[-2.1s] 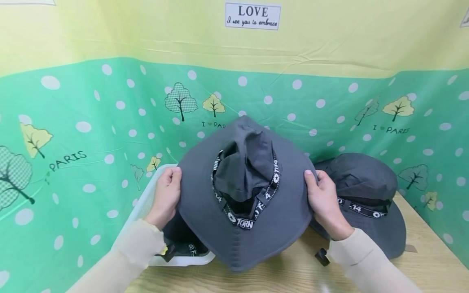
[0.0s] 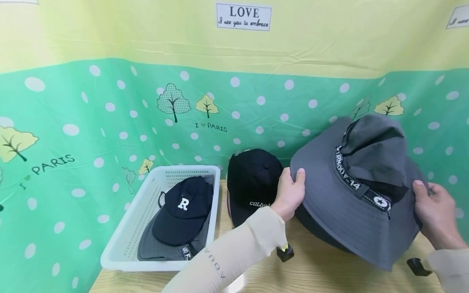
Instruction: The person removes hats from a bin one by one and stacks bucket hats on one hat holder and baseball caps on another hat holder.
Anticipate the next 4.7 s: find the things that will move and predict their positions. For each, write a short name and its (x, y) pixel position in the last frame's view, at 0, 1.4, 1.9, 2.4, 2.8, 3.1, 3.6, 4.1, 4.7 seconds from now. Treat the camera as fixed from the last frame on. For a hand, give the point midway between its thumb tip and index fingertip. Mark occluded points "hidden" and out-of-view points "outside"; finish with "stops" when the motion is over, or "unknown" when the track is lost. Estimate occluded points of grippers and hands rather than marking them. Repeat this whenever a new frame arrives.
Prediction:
gray bucket hat with lettered band: (361, 186) (349, 193) (346, 197) (345, 197) (346, 198) (346, 199) stops
left hand: (301, 173) (299, 185) (298, 193) (299, 198) (299, 198) (299, 199) (298, 204) (303, 217) (291, 222)
right hand: (416, 188) (396, 204) (389, 210) (387, 210) stops

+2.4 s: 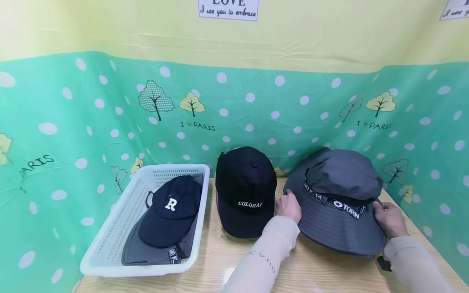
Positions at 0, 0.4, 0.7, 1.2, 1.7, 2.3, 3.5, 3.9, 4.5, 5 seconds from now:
left hand: (291, 197) (291, 198) (290, 199) (289, 205) (294, 220) (280, 227) (213, 215) (195, 203) (170, 188) (161, 189)

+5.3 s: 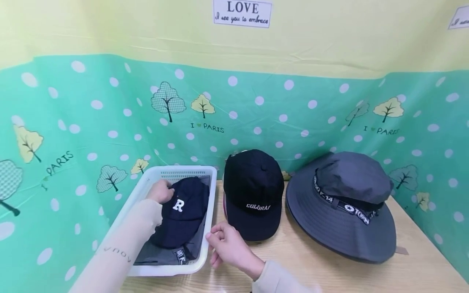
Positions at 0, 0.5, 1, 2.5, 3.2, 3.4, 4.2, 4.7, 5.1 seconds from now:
navy baseball cap with white R: (180, 211) (179, 212) (174, 214) (169, 217) (195, 228) (204, 224) (219, 214) (239, 203) (252, 169)
left hand: (168, 191) (165, 193) (155, 189) (137, 177) (155, 190) (162, 191) (175, 215) (198, 192) (215, 163)
right hand: (204, 237) (202, 237) (202, 237) (207, 227) (227, 213) (236, 210) (258, 205) (276, 190) (291, 158)

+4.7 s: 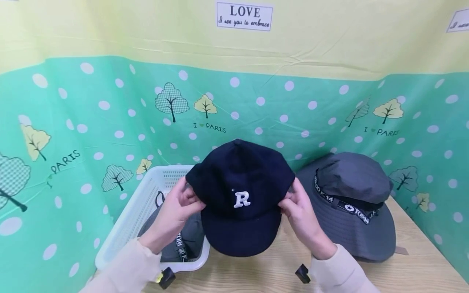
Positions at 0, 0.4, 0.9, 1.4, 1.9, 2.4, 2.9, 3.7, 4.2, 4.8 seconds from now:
navy baseball cap with white R: (241, 196) (255, 166) (258, 154) (258, 161) (258, 176) (255, 193) stops
left hand: (200, 190) (217, 162) (227, 150) (226, 161) (232, 181) (226, 205) (226, 207) (226, 209) (223, 207) (202, 205)
right hand: (276, 188) (291, 158) (290, 150) (283, 171) (283, 189) (280, 201) (279, 205) (280, 208) (279, 224) (277, 230)

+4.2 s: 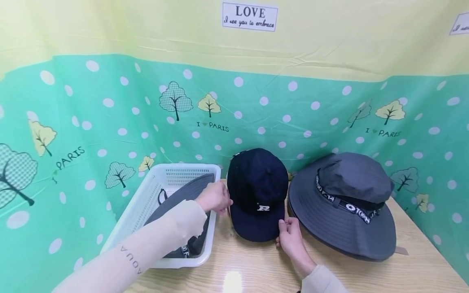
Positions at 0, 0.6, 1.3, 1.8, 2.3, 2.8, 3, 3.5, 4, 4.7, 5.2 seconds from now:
gray bucket hat with lettered band: (180, 199) (180, 199) (180, 199) (180, 199) (180, 199) (182, 217) (183, 217) (183, 215) (184, 216) (184, 215) (178, 212)
left hand: (226, 205) (206, 203) (176, 197) (171, 200) (171, 208) (169, 210) (169, 209) (169, 209) (169, 208) (167, 203) (153, 187)
right hand: (281, 223) (278, 229) (246, 225) (221, 230) (208, 235) stops

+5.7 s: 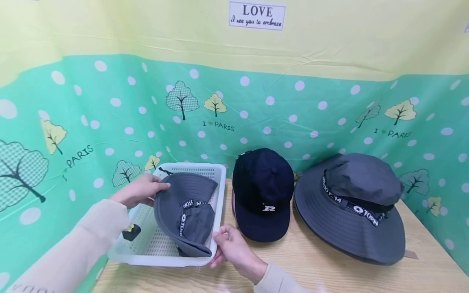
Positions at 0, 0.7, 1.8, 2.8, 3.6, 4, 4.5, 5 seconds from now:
gray bucket hat with lettered band: (185, 212) (187, 208) (194, 184) (203, 186) (202, 185) (196, 177) (191, 183) (185, 190)
left hand: (165, 191) (168, 176) (192, 162) (205, 183) (176, 175) (150, 165) (132, 159) (121, 161)
right hand: (210, 236) (212, 235) (204, 172) (208, 178) (218, 193) (233, 204) (239, 214) (243, 220)

